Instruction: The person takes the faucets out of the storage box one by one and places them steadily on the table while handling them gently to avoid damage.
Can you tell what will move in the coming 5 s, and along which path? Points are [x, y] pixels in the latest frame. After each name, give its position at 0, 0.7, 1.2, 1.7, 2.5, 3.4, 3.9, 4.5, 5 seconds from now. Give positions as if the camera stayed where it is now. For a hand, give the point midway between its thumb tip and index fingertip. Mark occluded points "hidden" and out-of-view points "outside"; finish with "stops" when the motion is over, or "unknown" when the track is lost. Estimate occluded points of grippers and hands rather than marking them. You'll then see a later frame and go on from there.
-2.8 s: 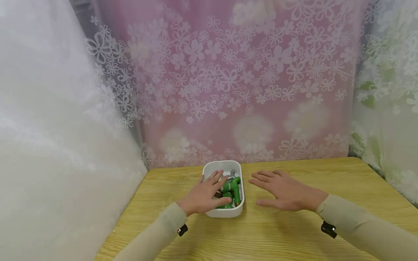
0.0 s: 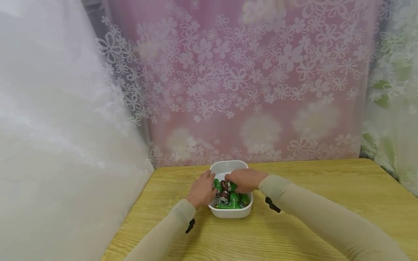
green faucet: [235, 186] [236, 175] [254, 173] [266, 177] [262, 185] [261, 185] [261, 185] [265, 184] [265, 184]
right hand: [235, 188] [233, 173] [247, 171] [260, 173] [257, 181] [256, 183] [256, 179] [247, 176] [232, 186]

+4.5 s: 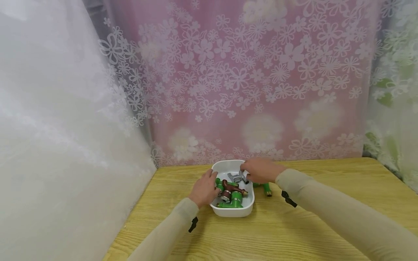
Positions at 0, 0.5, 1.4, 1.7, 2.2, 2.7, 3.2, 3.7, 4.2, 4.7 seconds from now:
brown faucet: [229, 189] [229, 189] [226, 191] [225, 191] [225, 190] [228, 187] [232, 175] [249, 169] [266, 170] [279, 174]
right hand: [248, 176] [233, 186] [229, 196] [230, 197] [231, 197] [231, 192] [235, 181] [249, 174] [264, 175] [275, 177]

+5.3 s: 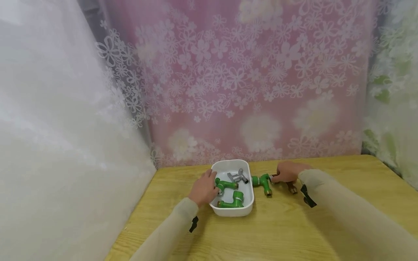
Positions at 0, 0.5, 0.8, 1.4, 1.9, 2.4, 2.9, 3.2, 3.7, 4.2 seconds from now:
right hand: [281, 183] [283, 185] [281, 184] [281, 184] [281, 183] [279, 177] [268, 177] [256, 179] [244, 184] [235, 190]

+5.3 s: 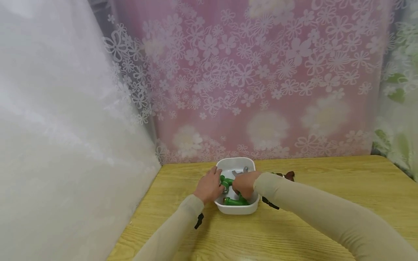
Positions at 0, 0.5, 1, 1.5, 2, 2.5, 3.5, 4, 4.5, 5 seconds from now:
green faucet: [238, 201] [240, 199] [240, 194] [243, 185] [257, 185] [269, 190] [285, 203] [294, 209] [307, 211] [316, 211]
right hand: [246, 195] [248, 195] [246, 190] [249, 183] [261, 181] [274, 187] [289, 199] [298, 204] [311, 206] [316, 203]

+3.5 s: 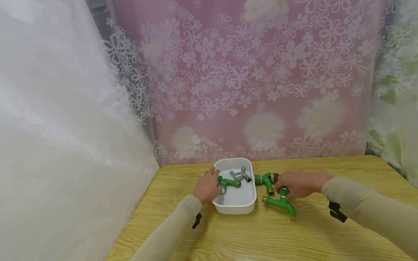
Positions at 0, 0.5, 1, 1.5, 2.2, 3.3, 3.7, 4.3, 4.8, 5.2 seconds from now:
green faucet: [281, 202] [290, 208] [302, 210] [311, 210] [317, 200] [312, 189] [309, 185] [305, 181] stops
right hand: [285, 198] [294, 203] [307, 205] [311, 202] [305, 190] [307, 184] [304, 181] [301, 178] stops

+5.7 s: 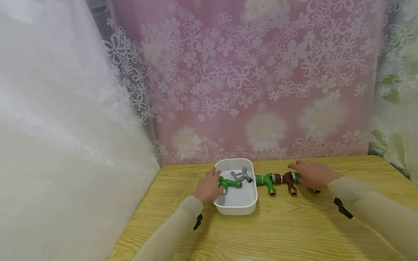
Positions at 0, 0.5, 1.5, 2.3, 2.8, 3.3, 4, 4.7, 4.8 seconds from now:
green faucet: [227, 183] [227, 183] [227, 183] [224, 185] [229, 188] [236, 190] [236, 184] [253, 177] [258, 177]
right hand: [296, 174] [272, 171] [231, 177] [231, 187] [232, 190] [239, 191] [238, 185] [254, 181] [259, 180]

